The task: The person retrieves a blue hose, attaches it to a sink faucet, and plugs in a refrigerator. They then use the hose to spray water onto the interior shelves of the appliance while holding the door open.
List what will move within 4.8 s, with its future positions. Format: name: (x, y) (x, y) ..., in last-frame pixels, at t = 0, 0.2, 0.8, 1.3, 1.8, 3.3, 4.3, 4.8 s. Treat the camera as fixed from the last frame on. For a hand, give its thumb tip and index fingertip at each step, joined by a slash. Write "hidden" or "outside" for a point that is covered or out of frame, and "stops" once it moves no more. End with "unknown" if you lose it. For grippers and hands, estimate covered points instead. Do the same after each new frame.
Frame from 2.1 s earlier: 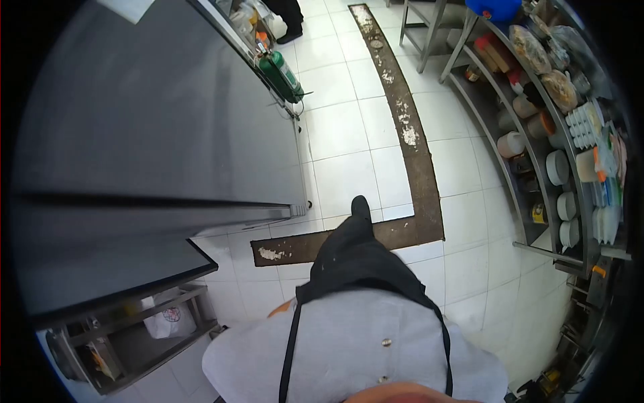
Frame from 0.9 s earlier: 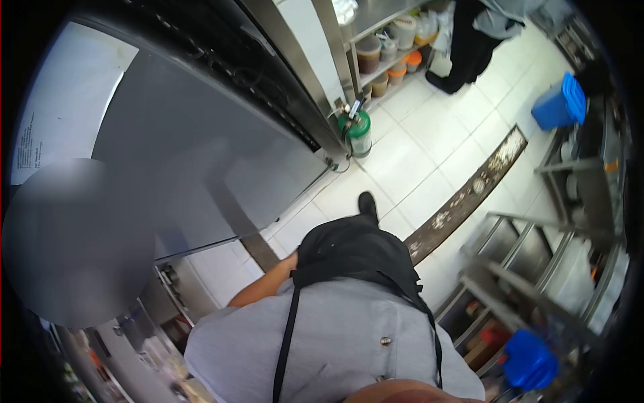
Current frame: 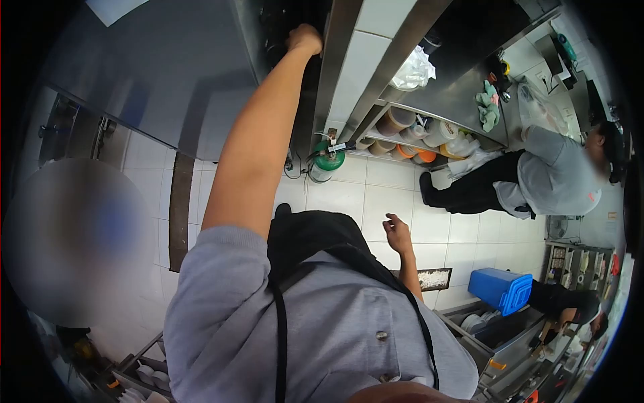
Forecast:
right hand: (384, 223)/(386, 215) (367, 220)/(369, 210) (372, 227)/(371, 218) unknown

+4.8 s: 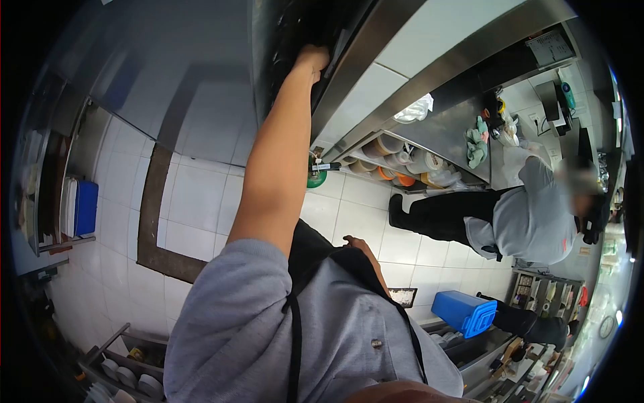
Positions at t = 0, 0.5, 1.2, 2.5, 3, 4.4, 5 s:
left hand: (327, 48)/(325, 48) (323, 51)/(321, 53) (329, 48)/(321, 49) (295, 156)/(301, 146) (328, 77)/(327, 77) (335, 44)/(333, 46) (324, 43)/(325, 47)
right hand: (343, 246)/(343, 238) (343, 254)/(343, 246) (340, 244)/(339, 236) (319, 231)/(317, 222) (329, 218)/(328, 207) (335, 238)/(335, 226) (334, 248)/(332, 237)

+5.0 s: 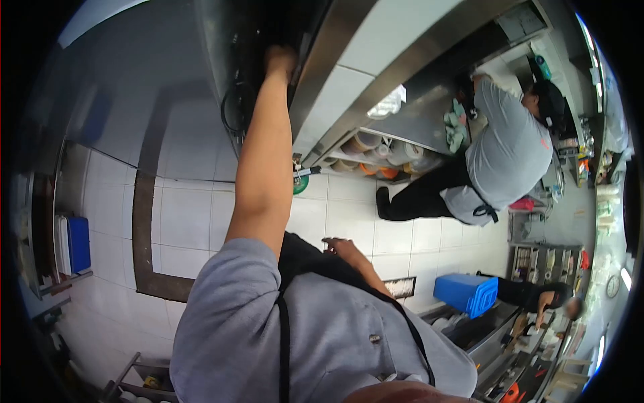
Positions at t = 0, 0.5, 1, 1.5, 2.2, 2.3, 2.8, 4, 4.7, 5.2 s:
black power plug with cord: hidden (286, 109) (269, 82) (240, 38) (233, 34) (232, 33) (242, 36) (237, 42) (193, 99) (219, 118)
left hand: (289, 49)/(291, 53) (273, 102)/(277, 112) (209, 118)/(219, 119) (229, 68)/(224, 28) (232, 69)/(221, 30) (233, 66)/(226, 25) (232, 55)/(225, 38) (245, 53)/(228, 24) (203, 98)/(184, 90) (241, 116)/(215, 116)
right hand: (325, 251)/(322, 241) (322, 198)/(320, 190) (279, 103)/(276, 101) (267, 56)/(269, 54) (282, 41)/(275, 36) (266, 43)/(269, 40) (258, 40)/(258, 34) (266, 37)/(260, 27) (255, 56)/(258, 44) (299, 171)/(300, 165)

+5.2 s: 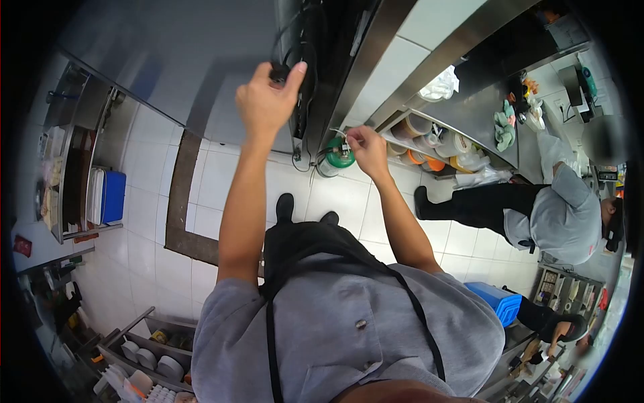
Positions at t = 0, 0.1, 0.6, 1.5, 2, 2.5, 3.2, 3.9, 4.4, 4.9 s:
black power plug with cord: (279, 73) (262, 67) (298, 20) hidden hidden hidden hidden hidden hidden hidden
blue expandable hose: hidden hidden hidden hidden (89, 83) (89, 83) (94, 92) (88, 90) (96, 65) (109, 65)
left hand: (302, 70)/(275, 69) (289, 72)/(257, 66) (216, 105)/(216, 105) (167, 258)/(179, 265) (105, 183)/(111, 187) (66, 106)/(68, 107) (69, 98)/(70, 100) (69, 98)/(72, 96) (68, 98)/(70, 98) (66, 78)/(67, 79)
right hand: (350, 137)/(352, 132) (360, 155)/(362, 150) (322, 104)/(329, 91) (187, 172)/(188, 167) (127, 126)/(130, 120) (109, 72)/(111, 69) (90, 83)/(91, 84) (78, 89)/(79, 88) (112, 34)/(113, 37) outside/(155, 1)

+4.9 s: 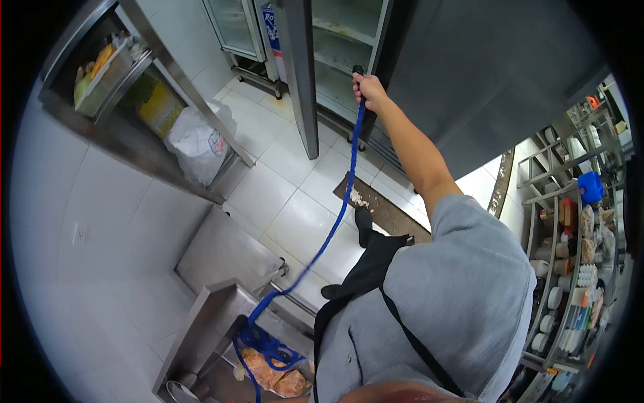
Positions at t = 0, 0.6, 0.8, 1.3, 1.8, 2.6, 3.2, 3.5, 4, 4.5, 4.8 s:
blue expandable hose: (307, 268) (277, 275) (279, 269) (303, 276) (304, 191) (315, 45) (322, 11) (332, 15) (311, 26) (333, 2) (333, 3)
gray refrigerator door: (297, 65) (297, 65) (297, 65) (297, 65) (297, 65) outside outside hidden hidden hidden outside
left hand: outside (239, 389)/(240, 389) outside (230, 399)/outside (166, 306)/(161, 309) outside (161, 9)/outside unknown
right hand: (353, 74)/(354, 82) (348, 67)/(350, 74) (342, 71)/(340, 78) (336, 85)/(338, 94) (351, 29)/(351, 36) outside outside outside outside unknown

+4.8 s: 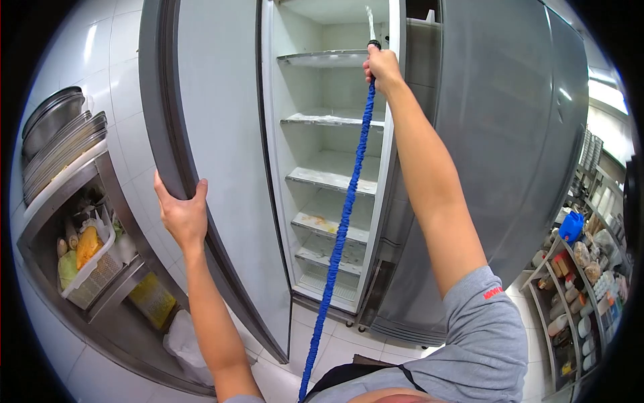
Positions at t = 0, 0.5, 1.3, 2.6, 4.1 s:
blue expandable hose: (342, 232) (336, 234) (342, 238) (333, 238) (355, 254)
gray refrigerator door: (221, 161) (202, 178) (190, 186) (183, 197) (181, 203)
left hand: (201, 182)/(157, 169) (187, 185)/(150, 172) stops
right hand: (370, 46)/(365, 59) (348, 38)/(352, 54) (355, 37)/(362, 52) (336, 31)/(346, 42) (350, 47)/(358, 50)

